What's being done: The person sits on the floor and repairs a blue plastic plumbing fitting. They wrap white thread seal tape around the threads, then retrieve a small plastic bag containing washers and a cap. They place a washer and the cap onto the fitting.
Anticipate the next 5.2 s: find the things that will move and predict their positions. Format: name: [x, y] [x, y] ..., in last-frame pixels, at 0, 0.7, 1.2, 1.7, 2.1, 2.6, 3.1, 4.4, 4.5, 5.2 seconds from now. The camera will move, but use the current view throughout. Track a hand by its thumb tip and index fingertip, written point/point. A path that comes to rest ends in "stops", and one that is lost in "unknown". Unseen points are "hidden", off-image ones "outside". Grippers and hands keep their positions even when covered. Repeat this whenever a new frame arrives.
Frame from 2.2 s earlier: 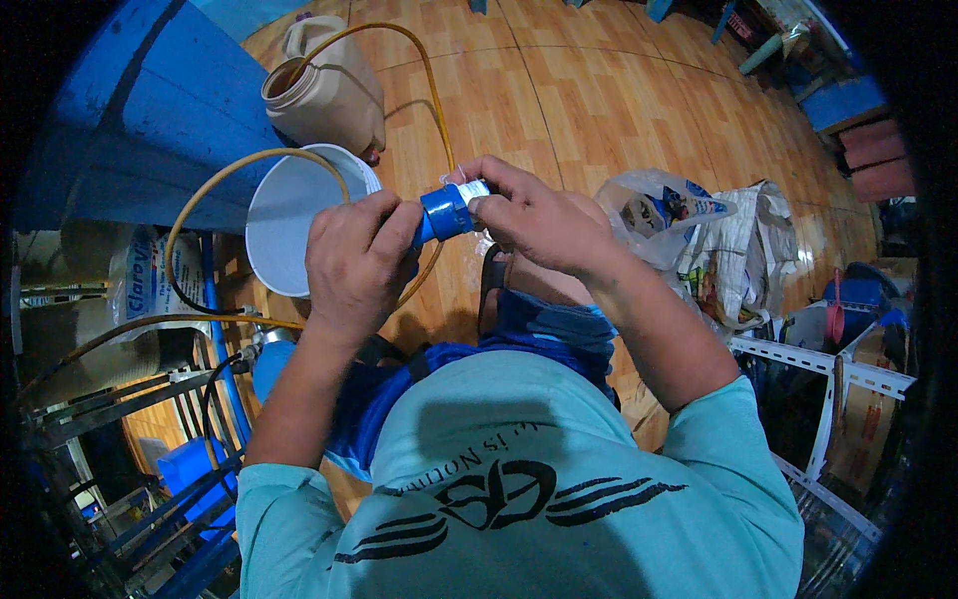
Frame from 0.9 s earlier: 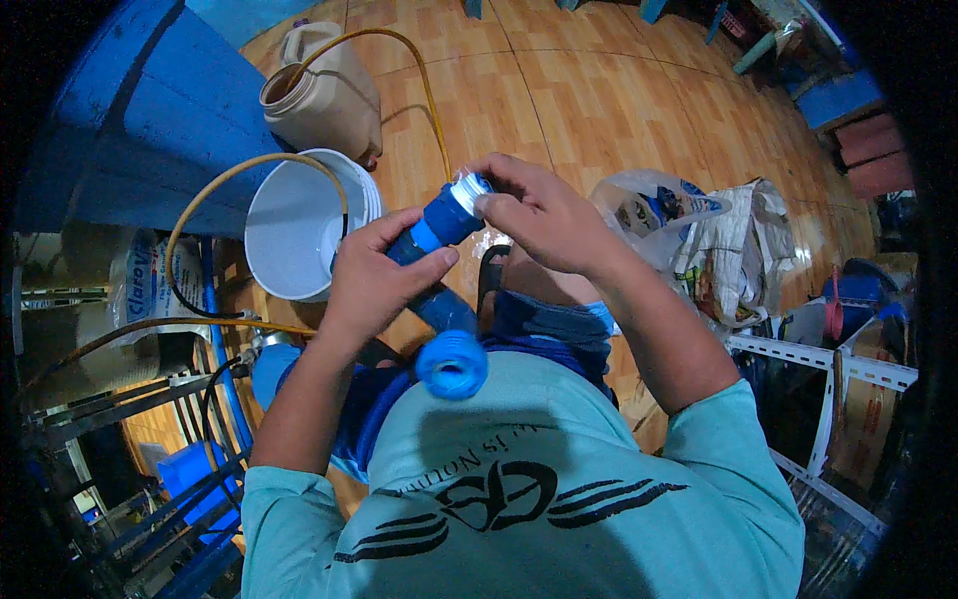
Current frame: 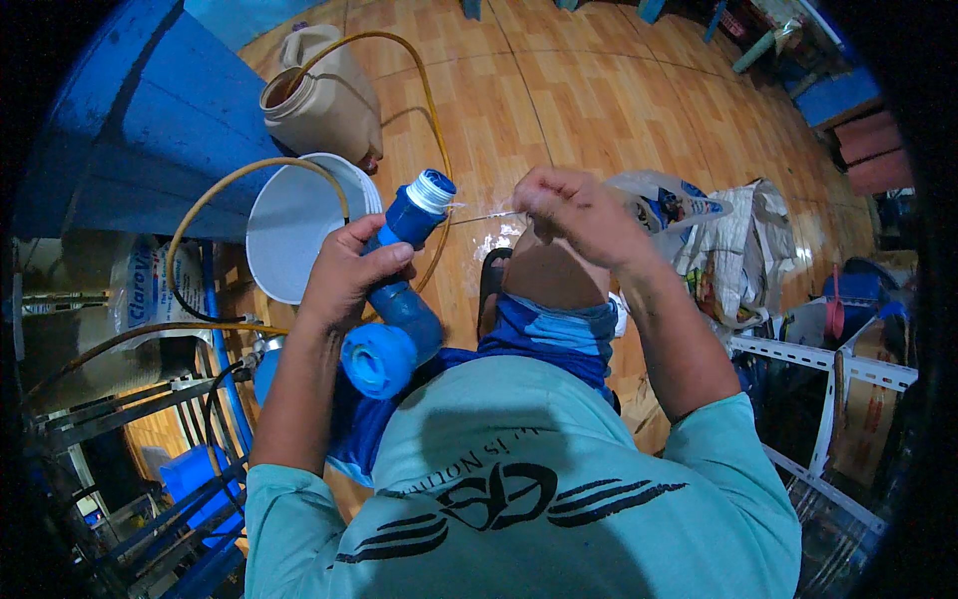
blue plastic pipe fitting: [394, 277] [407, 275] [420, 269] [396, 265] [393, 240] [385, 248] [395, 268] [366, 297] [365, 295] [377, 277]
strand of white thread seal tape: [476, 207] [459, 200] [492, 166] [511, 195] [481, 213] [474, 209] [483, 181] [451, 197] [460, 183] [435, 193]
left hand: [410, 251]/[408, 226] [422, 250]/[418, 226] [434, 272]/[424, 225] [398, 278]/[394, 230] [382, 260]/[385, 219] [384, 260]/[378, 215] [399, 275]/[394, 232] [366, 269]/[375, 234] [365, 266]/[378, 233] [372, 246]/[375, 231]
right hand: [517, 201]/[508, 205] [464, 203]/[466, 212] [514, 142]/[502, 152] [534, 152]/[530, 160] [472, 218]/[465, 184] [488, 205]/[494, 200] [514, 134]/[501, 146] [466, 172]/[459, 189] [476, 154]/[467, 173] [420, 235]/[425, 222]

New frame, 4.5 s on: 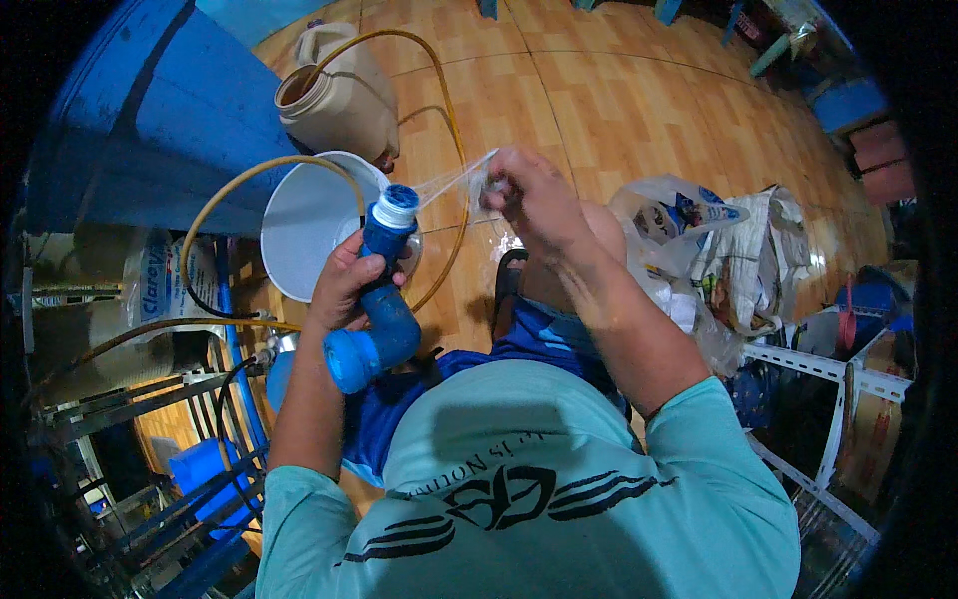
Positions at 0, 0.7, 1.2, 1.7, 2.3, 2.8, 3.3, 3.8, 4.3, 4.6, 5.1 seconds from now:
blue plastic pipe fitting: [382, 292] [394, 274] [428, 246] [415, 277] [424, 246] [431, 211] [432, 233] [451, 295] [543, 309] [543, 305] [542, 297]
strand of white thread seal tape: [479, 183] [454, 192] [423, 181] [467, 121] [490, 181] [507, 202] [523, 223] [537, 242] [572, 227] [583, 236] [610, 270]
left hand: [382, 264]/[395, 231] [389, 243]/[393, 228] [428, 262]/[418, 214] [422, 245]/[448, 222] [434, 220]/[415, 192] [432, 224]/[402, 186] [427, 218]/[408, 173] [449, 277]/[474, 223] [552, 290]/[567, 233] [550, 290]/[566, 247] [567, 279]/[571, 233]
right hand: [496, 154]/[487, 173] [438, 234]/[443, 221] [395, 162]/[391, 182] [472, 147]/[458, 127] [482, 198]/[488, 179] [469, 166]/[453, 159] [443, 191]/[434, 204] [561, 218]/[549, 220] [581, 238]/[581, 225] [595, 249]/[583, 233] [674, 271]/[673, 250]

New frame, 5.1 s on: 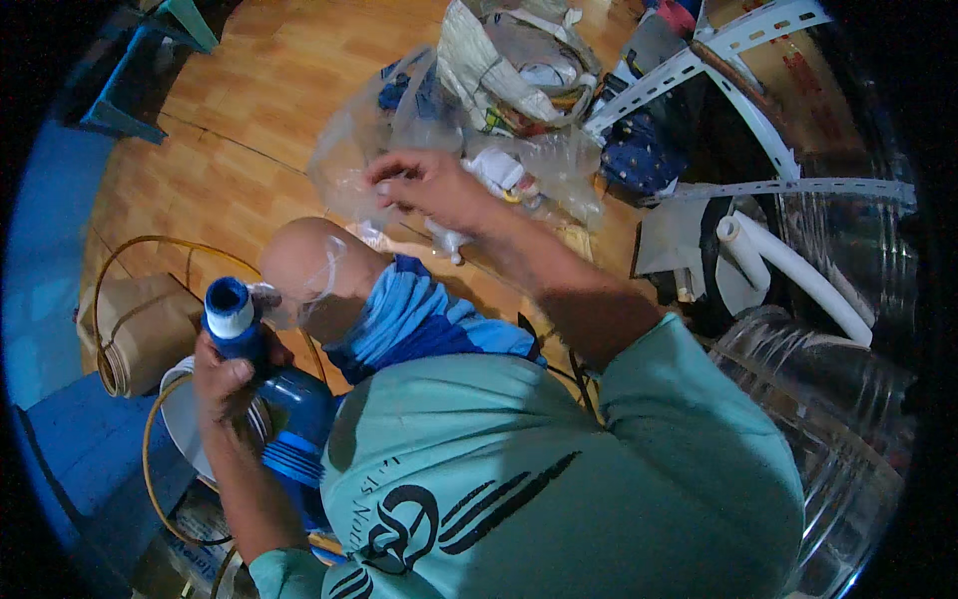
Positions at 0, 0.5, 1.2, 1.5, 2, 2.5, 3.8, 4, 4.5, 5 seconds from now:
blue plastic pipe fitting: [274, 382] [313, 333] [243, 362] [214, 396] [211, 402] [249, 388] [261, 391] [259, 393] [276, 361] [262, 308]
strand of white thread seal tape: [317, 277] [487, 225] [577, 249] [580, 269] [569, 271] stops
clear plastic bag: [557, 162] [557, 162] [557, 162] [557, 162] [557, 162] [542, 158] [528, 206] [522, 186] [524, 192] [294, 300]
blue spool of seal tape: hidden hidden hidden hidden hidden hidden hidden hidden [508, 180] [360, 215]
left hand: [255, 368]/[261, 297] [297, 303]/[332, 221] [215, 335]/[229, 272] [183, 372]/[185, 322] [181, 383]/[180, 327] [223, 372]/[226, 309] [235, 373]/[240, 306] [233, 376]/[236, 308] [251, 349]/[242, 290] [245, 346]/[274, 216]
right hand: [374, 199]/[364, 177] [562, 215]/[565, 216] [598, 267]/[601, 263] [596, 269]/[597, 263] [549, 182]/[558, 176] [490, 196]/[490, 191] [518, 277]/[521, 275] [528, 236]/[535, 243] [493, 136]/[487, 143] [289, 173]/[311, 185]

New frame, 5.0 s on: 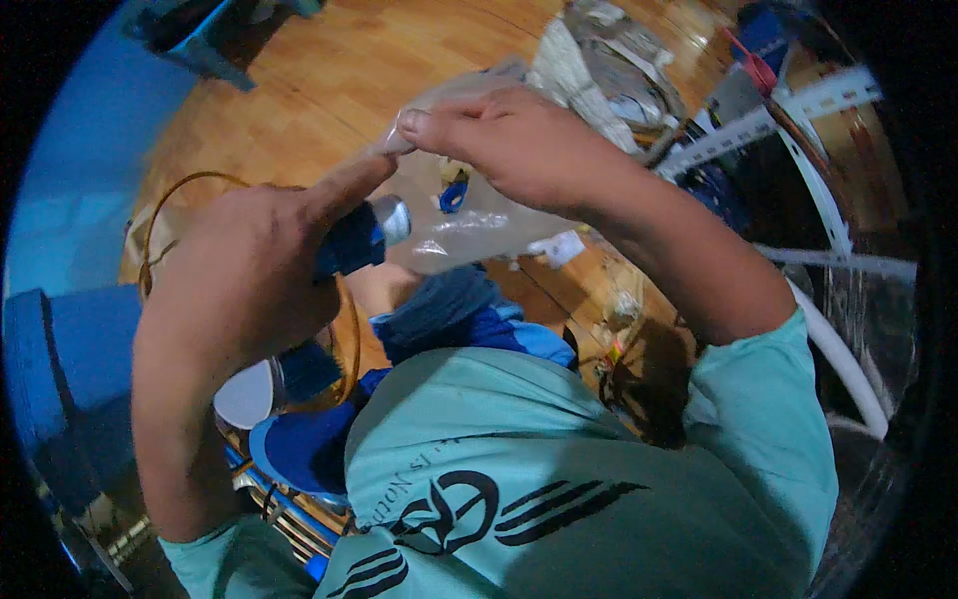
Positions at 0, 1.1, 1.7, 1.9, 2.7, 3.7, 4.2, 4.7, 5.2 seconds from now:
blue plastic pipe fitting: [341, 252] [213, 472] [139, 558] [250, 534] [333, 572] [303, 557] [318, 586] [326, 594] outside
clear plastic bag: [464, 195] [212, 458] [115, 563] [216, 457] [305, 431] [317, 395] [284, 491] [295, 469] [297, 485]
blue spool of seal tape: [454, 193] hidden hidden hidden hidden [377, 316] [343, 439] [450, 98] hidden
left hand: [314, 283]/[375, 173] [215, 489]/[193, 432] outside/[108, 542] [275, 585]/[240, 483] [328, 591]/[302, 524] [300, 582]/[263, 501] outside/[277, 528] outside/[305, 540] outside/[307, 551]
right hand: [399, 138]/[410, 157] [244, 380]/[191, 396] [318, 411]/[264, 379] [434, 420]/[397, 398] [446, 376]/[430, 330] [391, 330]/[358, 300] [405, 485]/[304, 428] [426, 227]/[411, 87] [438, 84]/[408, 31]

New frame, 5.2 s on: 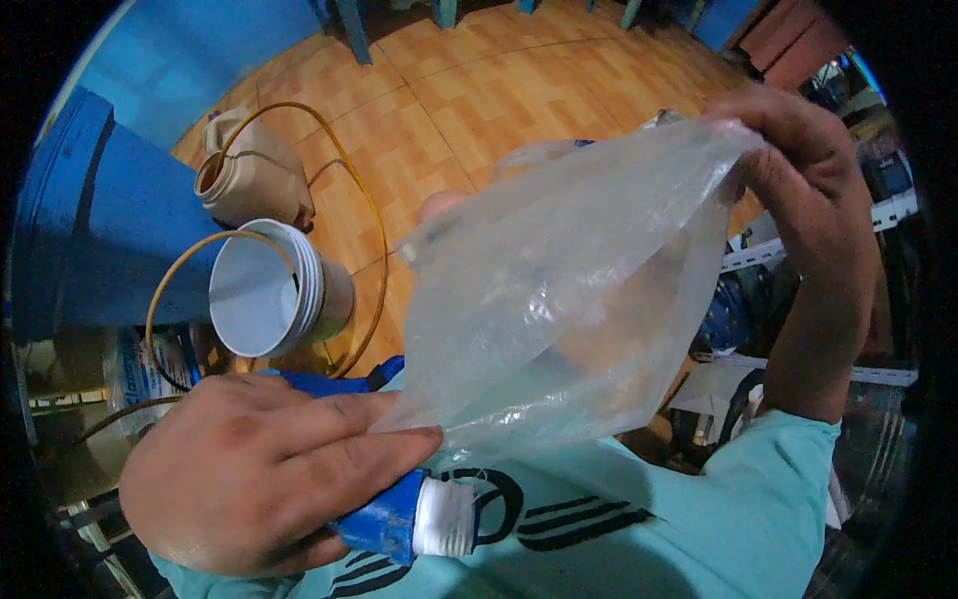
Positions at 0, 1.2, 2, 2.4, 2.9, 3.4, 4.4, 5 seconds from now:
blue plastic pipe fitting: [383, 518] [385, 245] [537, 328] [329, 368] [355, 372] [358, 412] [359, 392] [412, 400]
clear plastic bag: [561, 292] [624, 226] [624, 226] [624, 226] [624, 226] [624, 226] hidden hidden
clear plastic bag of tape spools: hidden [639, 300] [734, 239] [474, 244] [476, 254] [458, 270] [487, 264] [501, 251]
blue spool of seal tape: hidden hidden hidden [594, 153] hidden hidden [568, 256] [522, 252]
yellow spool of seal tape: hidden [608, 287] [692, 289] [517, 256] [471, 228] [481, 219] [533, 251] [471, 213]
left hand: [354, 540]/[403, 436] [401, 201]/[392, 154] [524, 364]/[618, 274] [327, 402]/[371, 305] [358, 406]/[412, 296] [358, 448]/[415, 347] [369, 435]/[408, 308] [401, 430]/[454, 327]
right hand: [724, 154]/[696, 125] [654, 316]/[673, 314] [809, 160]/[774, 140] [560, 172]/[567, 138] [532, 315]/[508, 294] [469, 273]/[458, 253] [556, 290]/[571, 236] [535, 263]/[526, 233]

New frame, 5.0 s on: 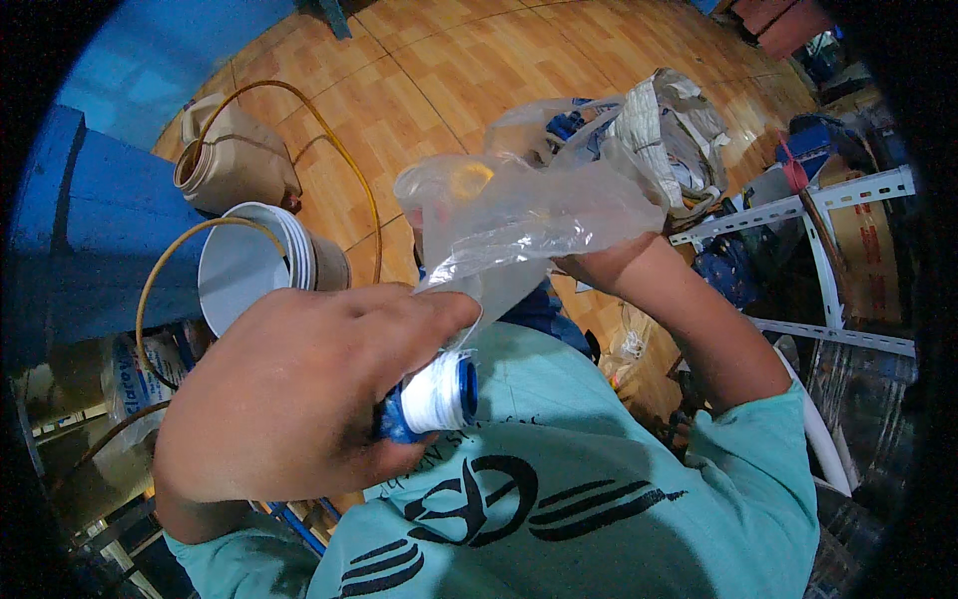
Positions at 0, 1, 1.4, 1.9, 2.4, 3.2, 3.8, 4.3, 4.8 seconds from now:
blue plastic pipe fitting: [413, 404] [272, 389] [281, 362] [266, 376] [313, 319] [303, 324] [288, 292] [407, 387] [625, 235]
clear plastic bag of tape spools: [509, 222] [435, 227] [440, 215] [454, 214] [430, 187] [428, 190] [445, 187] [629, 216] [677, 253]
blue spool of seal tape: [529, 221] [459, 218] [464, 220] [469, 222] hidden hidden [489, 185] hidden hidden
yellow spool of seal tape: [470, 180] hidden hidden hidden [404, 198] [413, 203] [448, 206] hidden hidden
left hand: [404, 437]/[458, 317] [311, 465]/[307, 264] [324, 427]/[338, 241] [311, 425]/[309, 245] [323, 380]/[356, 230] [338, 387]/[332, 280] [348, 367]/[325, 205] [426, 458]/[494, 269] [655, 257]/[665, 215]
right hand: [542, 233]/[532, 200] [476, 232]/[470, 214] [463, 224]/[445, 207] [494, 227]/[486, 217] [423, 180]/[417, 169] [448, 206]/[427, 193] [472, 201]/[469, 190] [693, 180]/[687, 157] [712, 233]/[718, 232]

